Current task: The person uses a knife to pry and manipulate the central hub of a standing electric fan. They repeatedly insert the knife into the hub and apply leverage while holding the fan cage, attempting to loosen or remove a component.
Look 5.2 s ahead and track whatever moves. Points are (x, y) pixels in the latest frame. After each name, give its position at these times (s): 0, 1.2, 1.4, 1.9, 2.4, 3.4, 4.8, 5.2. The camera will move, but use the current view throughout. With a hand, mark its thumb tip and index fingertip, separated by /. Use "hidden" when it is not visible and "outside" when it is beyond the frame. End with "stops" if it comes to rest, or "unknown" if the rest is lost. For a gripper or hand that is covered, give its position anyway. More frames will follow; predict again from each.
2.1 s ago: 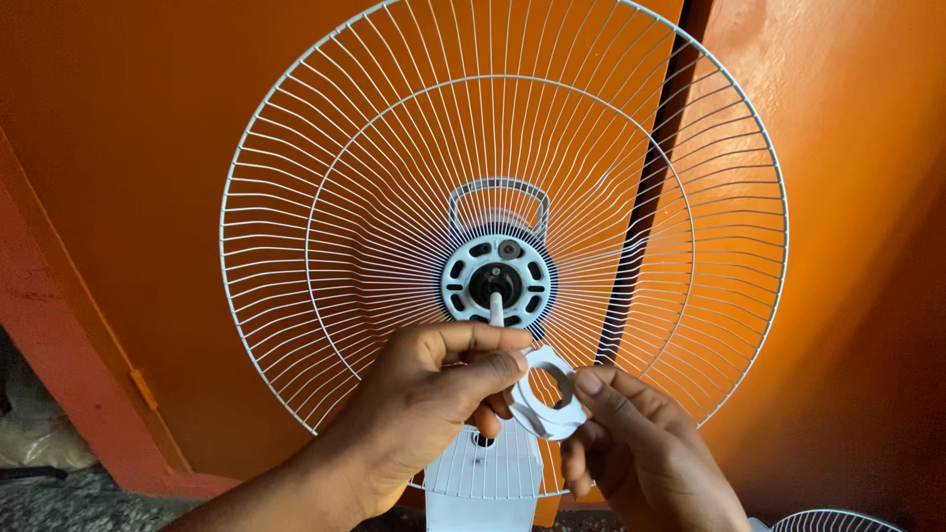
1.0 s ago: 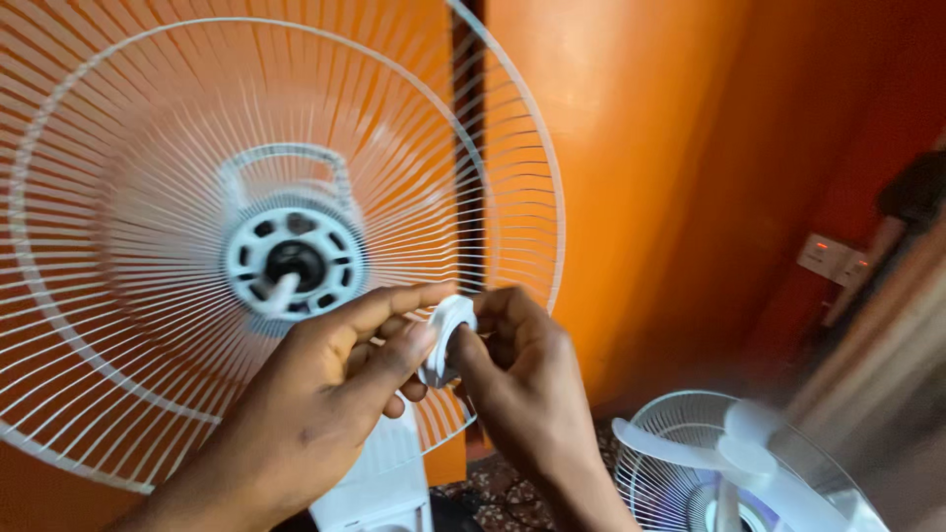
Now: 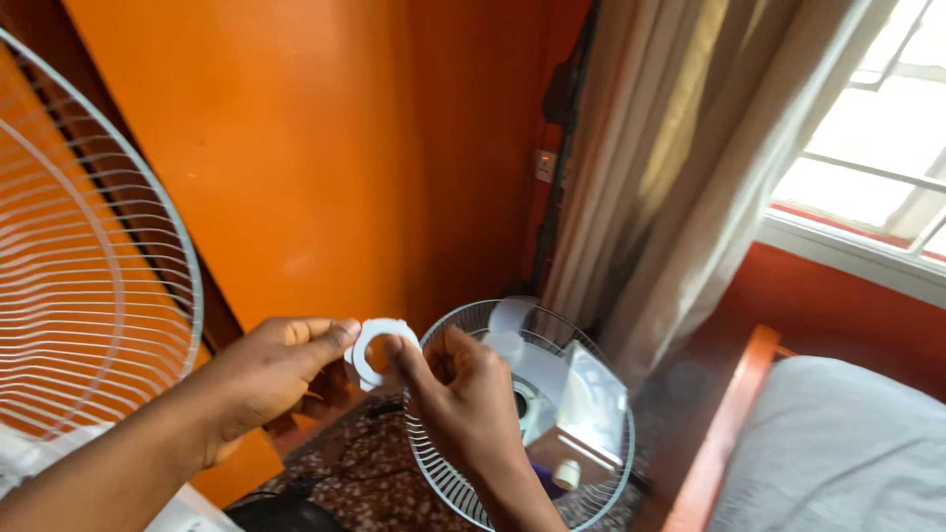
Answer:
white plastic ring nut: (381, 353) (490, 420) (494, 419) (500, 477) (497, 482) hidden hidden hidden
left hand: (353, 320)/(362, 363) (479, 411)/(484, 413) (477, 409)/(478, 407) (472, 403)/(476, 410) (471, 405)/(473, 410) (411, 330)/(405, 358) outside outside
right hand: (393, 340)/(420, 381) (518, 405)/(525, 428) (520, 413)/(522, 432) (512, 472)/(523, 501) (519, 475)/(525, 508) (443, 379)/(433, 396) outside outside

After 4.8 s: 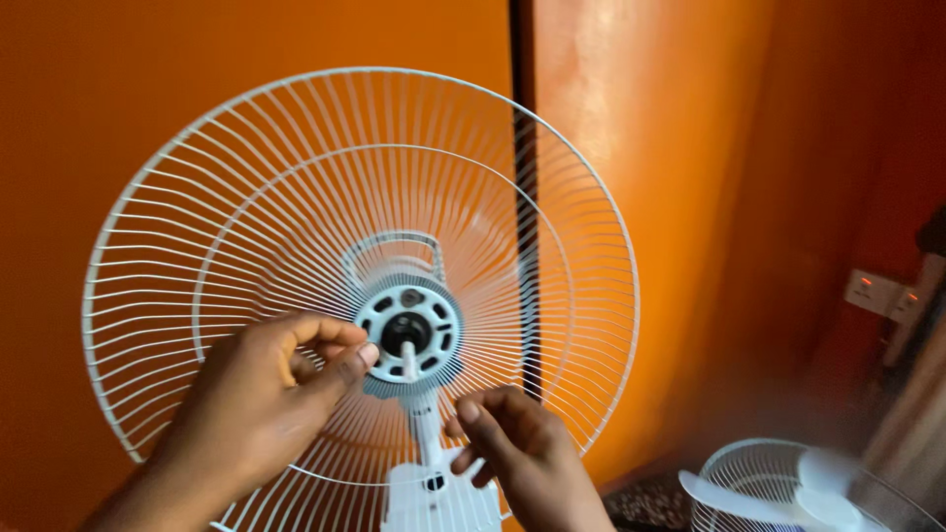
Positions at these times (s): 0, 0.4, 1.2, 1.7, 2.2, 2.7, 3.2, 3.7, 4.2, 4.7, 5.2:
left hand: (370, 364)/(364, 359) (373, 320)/(391, 357) (396, 330)/(399, 367) (396, 327)/(403, 375) (394, 321)/(376, 327) (623, 502)/(600, 394) outside/(744, 485) outside outside outside outside
right hand: (467, 410)/(459, 421) (449, 428)/(452, 412) (441, 441)/(449, 436) (444, 440)/(454, 434) (460, 438)/(467, 430) (575, 389)/(571, 389) (784, 509)/outside outside outside outside outside

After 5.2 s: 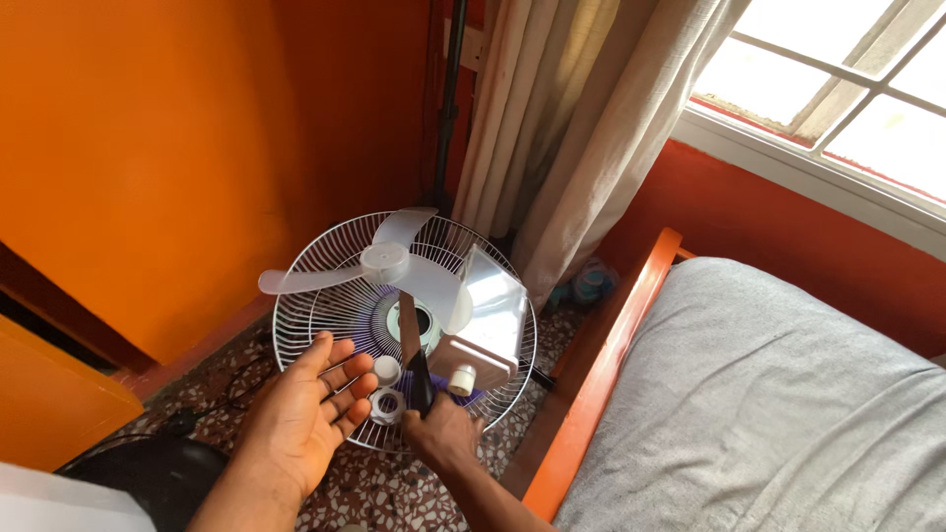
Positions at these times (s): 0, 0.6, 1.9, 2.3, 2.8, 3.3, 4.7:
kitchen knife with black handle: (412, 353) (414, 346) (333, 325) (155, 212) outside outside outside
left hand: (322, 334)/(348, 351) (324, 332)/(350, 347) (307, 284)/(328, 287) outside/(91, 153) outside unknown
right hand: (414, 417)/(425, 416) (428, 386)/(423, 416) (417, 397)/(400, 427) (187, 406)/(197, 394) outside unknown

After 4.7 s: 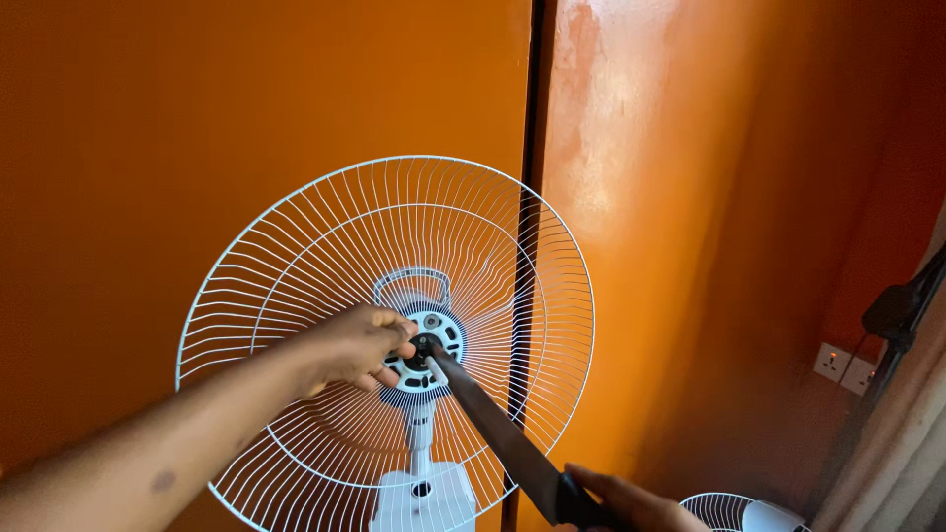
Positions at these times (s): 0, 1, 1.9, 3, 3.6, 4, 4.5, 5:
kitchen knife with black handle: (517, 451) (559, 432) (546, 432) (564, 437) (566, 411) (562, 406) (545, 415) (535, 414)
left hand: (407, 329)/(411, 333) (395, 316)/(460, 381) (429, 332)/(468, 375) (435, 342)/(466, 372) stops
right hand: (587, 523)/(570, 466) (645, 511)/(616, 455) (630, 498)/(602, 458) (667, 494)/(605, 436) (672, 479)/(625, 414) (660, 449)/(626, 418) (636, 445)/(602, 420) (606, 479)/(574, 428)

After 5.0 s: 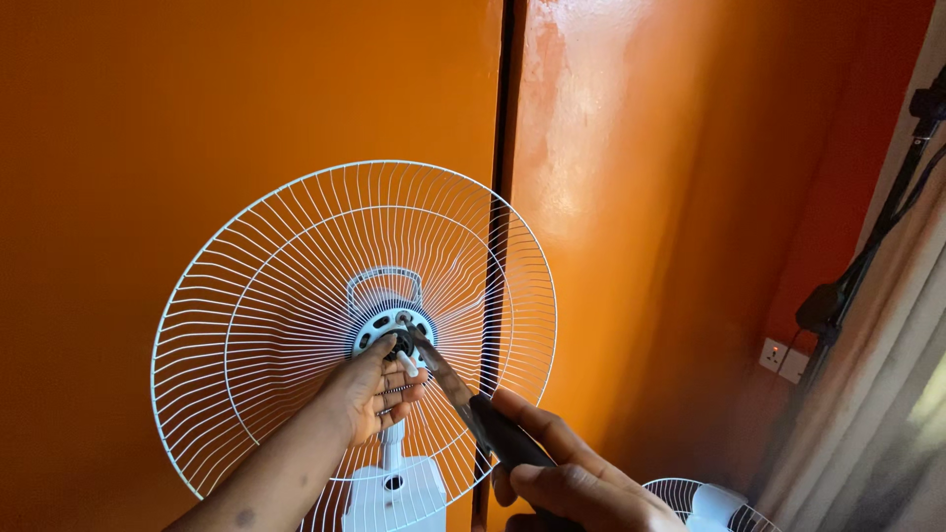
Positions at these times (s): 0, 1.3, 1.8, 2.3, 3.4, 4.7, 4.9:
kitchen knife with black handle: (476, 411) (493, 407) (496, 415) (511, 415) (517, 406) (507, 403) (502, 406)
right hand: (538, 470)/(514, 423) (527, 488)/(512, 438) (531, 502)/(517, 442) (566, 474)/(517, 414) (549, 511)/(532, 409) (543, 456)/(505, 418) (534, 433)/(499, 403)

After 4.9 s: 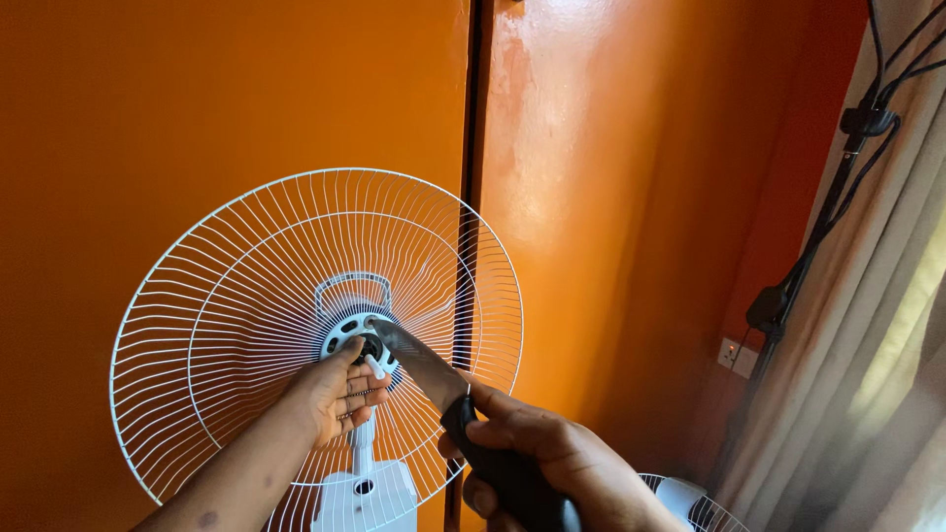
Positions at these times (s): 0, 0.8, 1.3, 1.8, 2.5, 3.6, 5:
kitchen knife with black handle: (451, 400) (448, 404) (447, 409) (442, 412) (439, 412) stops
left hand: (358, 339)/(378, 373) (364, 342)/(379, 373) (364, 343)/(381, 374) (364, 343)/(380, 375) (365, 343)/(376, 376) (363, 347)/(378, 376) (354, 349)/(366, 393)
right hand: (479, 424)/(450, 399) (472, 424)/(443, 408) (471, 430)/(443, 438) (469, 436)/(440, 427) (467, 450)/(442, 424) (465, 462)/(433, 418) (468, 443)/(437, 412)

